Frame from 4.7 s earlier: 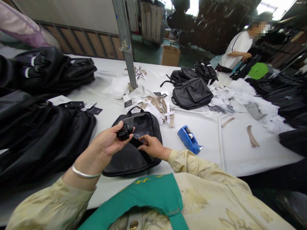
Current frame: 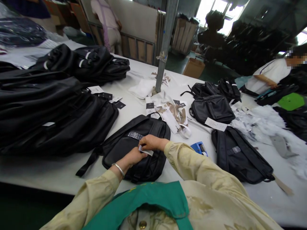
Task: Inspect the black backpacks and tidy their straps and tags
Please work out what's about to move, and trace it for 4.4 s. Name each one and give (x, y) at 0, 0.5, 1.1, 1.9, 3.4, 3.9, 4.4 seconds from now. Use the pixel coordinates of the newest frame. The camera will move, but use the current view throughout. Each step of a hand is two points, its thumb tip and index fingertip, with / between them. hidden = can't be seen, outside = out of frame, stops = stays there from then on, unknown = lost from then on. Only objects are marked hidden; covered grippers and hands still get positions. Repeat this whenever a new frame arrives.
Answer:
left hand: (147, 155)/(147, 152) (147, 154)/(146, 156) (146, 155)/(145, 156) (143, 149)/(144, 154) (145, 149)/(144, 150) unknown
right hand: (143, 149)/(140, 149) (146, 148)/(141, 148) (145, 150)/(142, 148) (141, 149)/(142, 149) (214, 158)/(211, 158) (215, 168)/(215, 168) (205, 180)/(204, 181)

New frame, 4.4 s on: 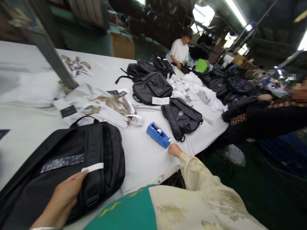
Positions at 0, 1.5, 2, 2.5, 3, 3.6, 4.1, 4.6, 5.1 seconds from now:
black backpack: (65, 169) (67, 174) (66, 174) (67, 175) (67, 173) (65, 174) (68, 170) stops
white and brown paper strip: (93, 168) (97, 168) (94, 167) (95, 159) (90, 154) (108, 156) stops
left hand: (91, 169)/(90, 171) (91, 168)/(95, 176) (90, 165)/(94, 169) (96, 169)/(101, 171) (97, 168)/(96, 171) outside/(38, 224) (57, 208)/(75, 196) (54, 211)/(67, 193) (56, 207)/(62, 195)
right hand: (167, 150)/(167, 151) (102, 170)/(105, 168) (98, 163)/(106, 167) (97, 157)/(104, 158) (86, 161)/(87, 160) (129, 162)/(128, 164) (94, 217)/(90, 217) (104, 184)/(100, 183) (84, 191)/(84, 188)

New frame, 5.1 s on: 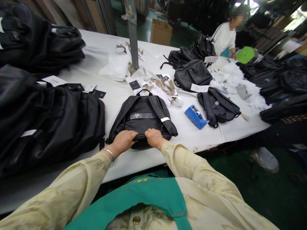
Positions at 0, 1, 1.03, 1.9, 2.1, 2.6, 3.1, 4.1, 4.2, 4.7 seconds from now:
black backpack: (141, 120) (142, 121) (141, 121) (141, 120) (141, 122) (139, 124) (140, 123) (148, 121) (149, 121) (154, 118)
left hand: (135, 140)/(137, 135) (131, 143)/(137, 141) (131, 143)/(138, 141) (134, 149)/(144, 144) (141, 150)/(145, 143) (144, 153)/(149, 142) (146, 150)/(148, 142) (119, 121)/(122, 119) (124, 111)/(127, 108) (139, 107)/(136, 105)
right hand: (147, 137)/(147, 136) (133, 158)/(131, 152) (133, 158)/(131, 152) (147, 144)/(144, 139) (146, 138)/(144, 129) (148, 147)/(144, 134) (148, 148)/(144, 135) (169, 141)/(161, 130) (167, 142)/(159, 131) (137, 128)/(138, 129)

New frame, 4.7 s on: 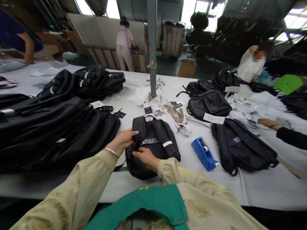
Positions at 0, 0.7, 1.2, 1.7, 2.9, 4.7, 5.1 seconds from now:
black backpack: (151, 146) (147, 147) (146, 147) (145, 147) (145, 145) hidden (148, 146)
white and brown paper strip: hidden hidden hidden hidden hidden (184, 126) (175, 121)
left hand: (139, 132)/(137, 131) (132, 130)/(136, 132) (128, 126)/(130, 129) (124, 118)/(128, 120) (124, 114)/(124, 117) unknown
right hand: (132, 152)/(134, 153) (132, 140)/(133, 142) (127, 141)/(128, 144) (127, 139)/(128, 140) (122, 141)/(123, 142) (188, 129)/(189, 125) (175, 123)/(174, 125)

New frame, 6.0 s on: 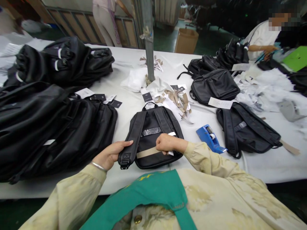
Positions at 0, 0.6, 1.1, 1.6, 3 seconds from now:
white and brown paper strip: (148, 152) (145, 153) (142, 150) (141, 146) (132, 145)
left hand: (135, 144)/(135, 144) (138, 144)/(137, 147) stops
right hand: (159, 150)/(160, 152) (142, 145)/(141, 148) (142, 148)/(143, 149) (137, 146)/(135, 142) (135, 149)/(134, 149)

